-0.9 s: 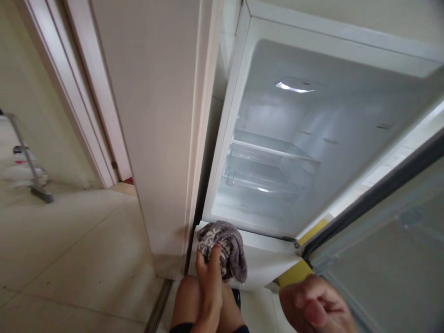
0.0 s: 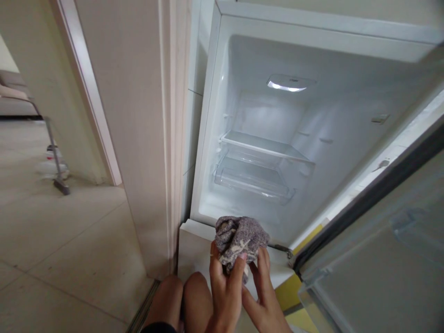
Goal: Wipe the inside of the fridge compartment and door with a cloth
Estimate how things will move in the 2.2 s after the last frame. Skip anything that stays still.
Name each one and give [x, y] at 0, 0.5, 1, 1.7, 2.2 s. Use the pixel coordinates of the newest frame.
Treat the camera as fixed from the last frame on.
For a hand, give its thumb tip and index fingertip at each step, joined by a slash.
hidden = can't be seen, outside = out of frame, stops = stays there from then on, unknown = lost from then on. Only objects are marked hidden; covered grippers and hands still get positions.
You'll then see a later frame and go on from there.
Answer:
gray and cream patterned cloth: [240, 240] [256, 238] [261, 238] [251, 247] hidden
left hand: [238, 254]/[226, 243] [253, 272]/[241, 240] [223, 244]/[226, 248] [240, 262]/[238, 250] [213, 244]/[197, 218]
right hand: [242, 281]/[257, 249] [254, 250]/[264, 242] [260, 245]/[273, 236] [251, 265]/[254, 245] unknown

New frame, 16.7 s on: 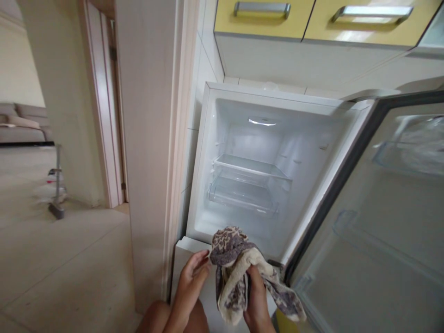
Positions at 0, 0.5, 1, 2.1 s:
gray and cream patterned cloth: [231, 260] [237, 258] [212, 233] [206, 191]
left hand: [208, 261]/[208, 254] [249, 291]/[233, 240] [217, 230]/[205, 216] [204, 202]/[205, 184]

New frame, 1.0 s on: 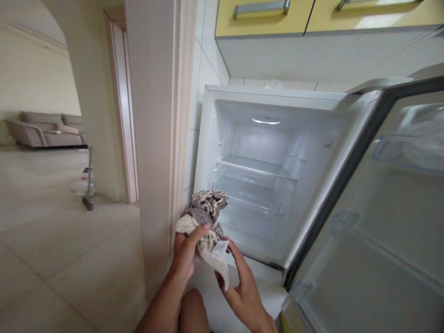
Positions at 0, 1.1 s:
gray and cream patterned cloth: [205, 227] [207, 188]
left hand: [208, 223]/[201, 211] [205, 199]/[206, 181]
right hand: [218, 274]/[224, 240] [253, 194]/[248, 198]

